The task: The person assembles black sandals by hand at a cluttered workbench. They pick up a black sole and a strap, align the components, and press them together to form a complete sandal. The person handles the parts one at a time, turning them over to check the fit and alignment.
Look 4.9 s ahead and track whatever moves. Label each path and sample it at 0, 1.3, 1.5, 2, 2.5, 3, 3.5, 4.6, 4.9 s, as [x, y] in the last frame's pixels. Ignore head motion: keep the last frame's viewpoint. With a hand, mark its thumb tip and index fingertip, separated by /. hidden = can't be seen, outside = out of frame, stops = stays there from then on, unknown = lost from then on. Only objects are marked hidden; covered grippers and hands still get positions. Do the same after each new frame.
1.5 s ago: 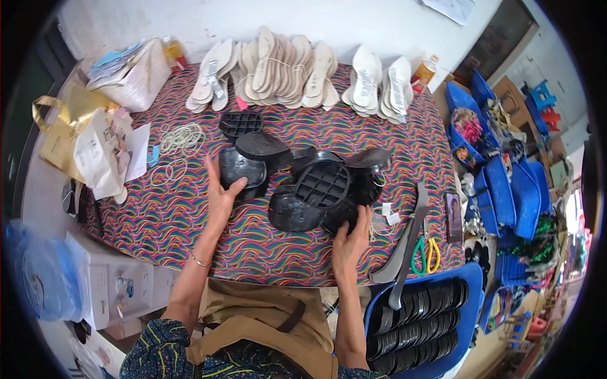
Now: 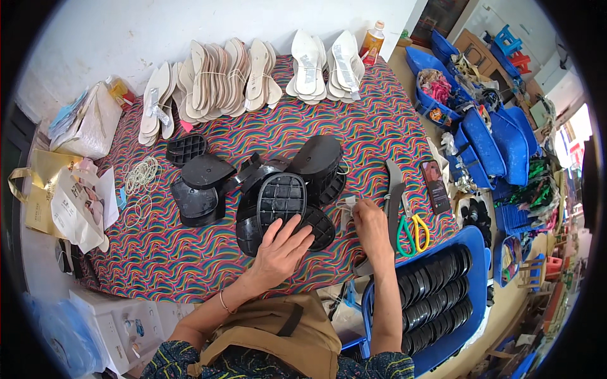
small white paper tag: [350, 203] [297, 198] [208, 220] [132, 206] [140, 203] [134, 199] [136, 199] [144, 212] [167, 304]
clear plastic scrap: [345, 204] [337, 183] [237, 182] [155, 188] [149, 186] [161, 216] [149, 208] [164, 220] [179, 307]
cream rubber bands: [344, 218] [294, 205] [213, 196] [149, 216] [142, 207] [145, 207] [133, 203] [137, 202] [141, 200]
left hand: [298, 250]/[310, 238] [283, 242]/[258, 173] [234, 219]/[232, 179] [135, 207]/[144, 196] [149, 196]/[142, 185] [131, 192]/[132, 187] [134, 196]/[131, 185] [137, 187]/[140, 183] [145, 189]/[143, 179]
right hand: [357, 213]/[358, 211] [328, 179]/[308, 171] [232, 182]/[216, 176] [156, 170]/[156, 180] [148, 184]/[158, 190] [161, 206]/[169, 213] [147, 199]/[150, 196] [159, 204]/[159, 208] [186, 301]/[181, 295]

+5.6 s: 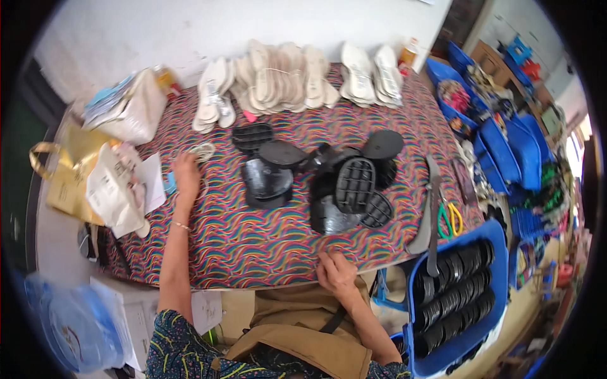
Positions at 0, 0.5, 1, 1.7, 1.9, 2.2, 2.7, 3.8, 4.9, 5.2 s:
black sole pieces with attached straps: [381, 153] [381, 153] [388, 157] [392, 160] stops
stack of glossy black sole pieces: [269, 178] [269, 178] [285, 162] stops
long grey-black curved strap: [428, 207] [428, 207] [428, 207] [428, 207] [428, 207] [428, 207] [427, 211] [450, 225] [487, 232] [542, 302]
left hand: [194, 164]/[196, 157] [263, 216]/[237, 190] [297, 212]/[264, 183] [291, 218]/[284, 192] [288, 217]/[288, 196] [360, 239]/[370, 232] [363, 228]/[370, 219] [430, 231]/[436, 214] stops
right hand: [322, 263]/[321, 253] [355, 241]/[390, 220] [335, 228]/[385, 193] [378, 223]/[386, 204] [393, 218]/[400, 203] [431, 217]/[439, 211] [432, 219]/[435, 216] [465, 222]/[463, 222] [509, 241]/[506, 241] [543, 315]/[543, 305]

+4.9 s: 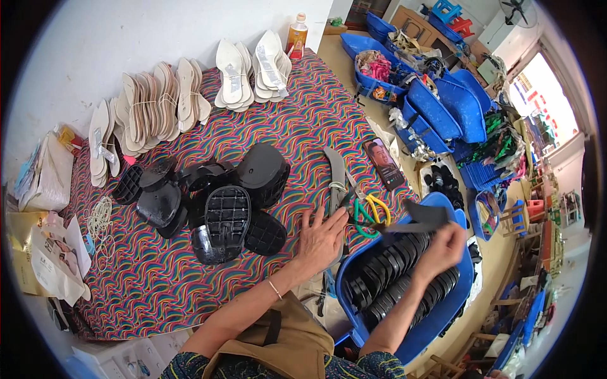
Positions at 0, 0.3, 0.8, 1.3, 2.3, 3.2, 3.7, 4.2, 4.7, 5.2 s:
black grid-backed sole piece: [228, 215] [228, 215] [228, 215] [228, 215] [235, 208] [225, 203] [225, 217] [204, 227] [159, 227] [161, 240]
glossy black grid-backed sole piece: [211, 246] [211, 246] [211, 246] [211, 246] [211, 246] [211, 246] [219, 249] [211, 242] [198, 236] [194, 244]
long grey-black curved strap: [417, 224] [510, 287] [392, 273] [307, 309] [290, 264] [271, 219] [274, 189] [274, 204] [281, 222] [243, 269]
left hand: [342, 232]/[346, 216] [341, 232]/[344, 216] [331, 282]/[347, 272] [277, 276]/[282, 276] [250, 218]/[244, 185] [236, 217]/[234, 191] [238, 223]/[227, 204] [218, 229]/[192, 218] [178, 225]/[138, 211] [172, 247]/[150, 220]
right hand: [450, 226]/[446, 227] [515, 298]/[513, 286] [405, 279]/[402, 274] [404, 298]/[380, 300] [284, 246]/[277, 238] [264, 215]/[257, 200] [264, 179]/[259, 166] [270, 172]/[264, 155] [278, 173]/[277, 156] [213, 236]/[213, 227]

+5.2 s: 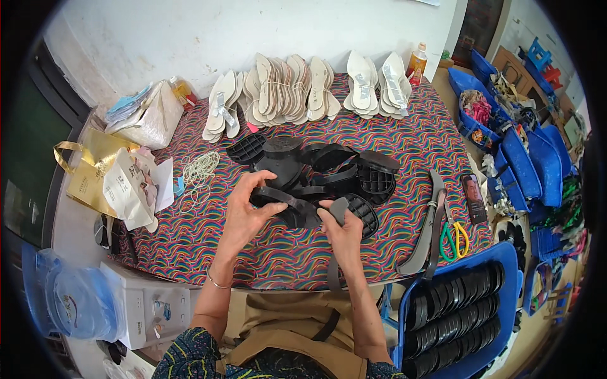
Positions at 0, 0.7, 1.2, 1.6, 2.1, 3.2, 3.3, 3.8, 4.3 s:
black grid-backed sole piece: [275, 199] [285, 198] [248, 209] [284, 179] stops
glossy black grid-backed sole piece: [300, 215] [301, 214] [304, 211] [318, 246] [321, 259] [309, 268] [307, 271] [320, 276] [325, 275]
long grey-black curved strap: [336, 251] [335, 254] [339, 247] [335, 287] [343, 293] [373, 276] [353, 269] [343, 265] [345, 266]
left hand: [283, 208]/[273, 178] [288, 209]/[290, 188] [240, 205]/[233, 191] [276, 176]/[269, 160] [286, 224]/[284, 215] [305, 256]/[309, 242] [304, 260]/[310, 247] [316, 264]/[322, 249] [321, 262]/[329, 247]
right hand: [322, 213]/[323, 206] [315, 203]/[315, 197] [324, 202]/[323, 198] [324, 267]/[322, 255] [338, 292]/[330, 273] [357, 265]/[350, 269] [348, 261]/[343, 264] [343, 257]/[339, 265] [343, 258]/[338, 254]

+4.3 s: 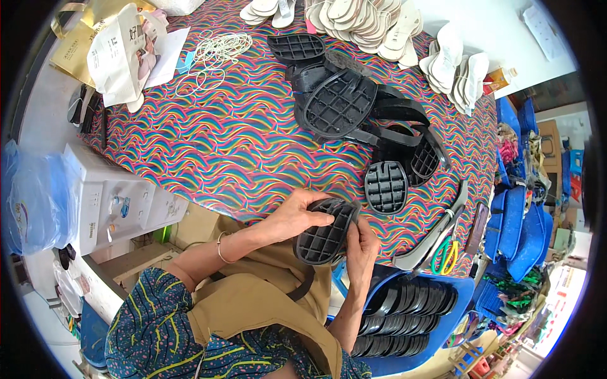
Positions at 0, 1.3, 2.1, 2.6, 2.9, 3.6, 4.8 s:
glossy black grid-backed sole piece: [323, 232] [332, 226] [341, 231] [289, 256] [310, 249] [304, 268] [345, 243]
long grey-black curved strap: [349, 232] [356, 237] [367, 230] [350, 226] [336, 270] [347, 264] [369, 211]
left hand: [331, 220]/[344, 205] [342, 207]/[352, 198] [338, 232]/[336, 200] [304, 272]/[351, 235] [294, 246]/[348, 220] [308, 273]/[335, 253] [352, 233]/[360, 197]
right hand: [352, 223]/[347, 215] [345, 258]/[345, 242] [364, 246]/[360, 230] [324, 249]/[324, 226] [344, 271]/[320, 271] [380, 274]/[386, 263] [360, 244]/[359, 237]

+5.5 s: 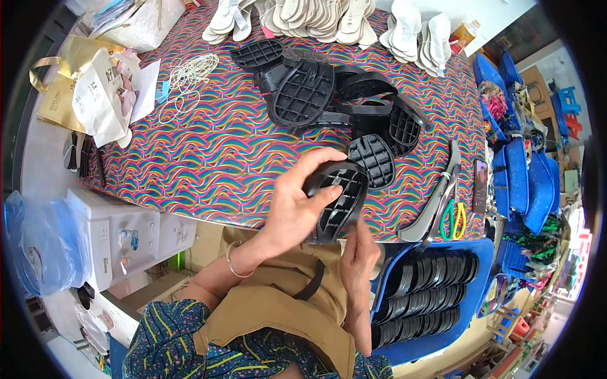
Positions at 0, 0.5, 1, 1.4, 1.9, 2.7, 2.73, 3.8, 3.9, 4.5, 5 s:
glossy black grid-backed sole piece: [336, 201] [343, 201] [353, 206] [358, 219] [334, 209] [355, 218] [360, 217] [361, 217] [356, 217] [306, 229] [297, 228]
long grey-black curved strap: [353, 168] [359, 166] [370, 179] [378, 203] [349, 189] [373, 182] [376, 180] [380, 190] [375, 187] [332, 208] [325, 205]
left hand: [337, 188]/[341, 156] [345, 192]/[347, 157] [353, 198]/[353, 168] [352, 219]/[355, 201] [332, 210]/[319, 180] [350, 211]/[356, 169] [345, 205]/[357, 169] [351, 194]/[349, 179] [346, 195]/[345, 179] [317, 225]/[330, 182] [306, 222]/[324, 184]
right hand: [353, 230]/[355, 211] [350, 237]/[348, 223] [351, 244]/[345, 227] [345, 254]/[351, 223] [349, 222]/[341, 207] [386, 207]/[376, 199] [392, 207]/[379, 201] [394, 212]/[382, 204] [389, 210]/[376, 203] [345, 207]/[334, 198] [328, 206]/[322, 195]

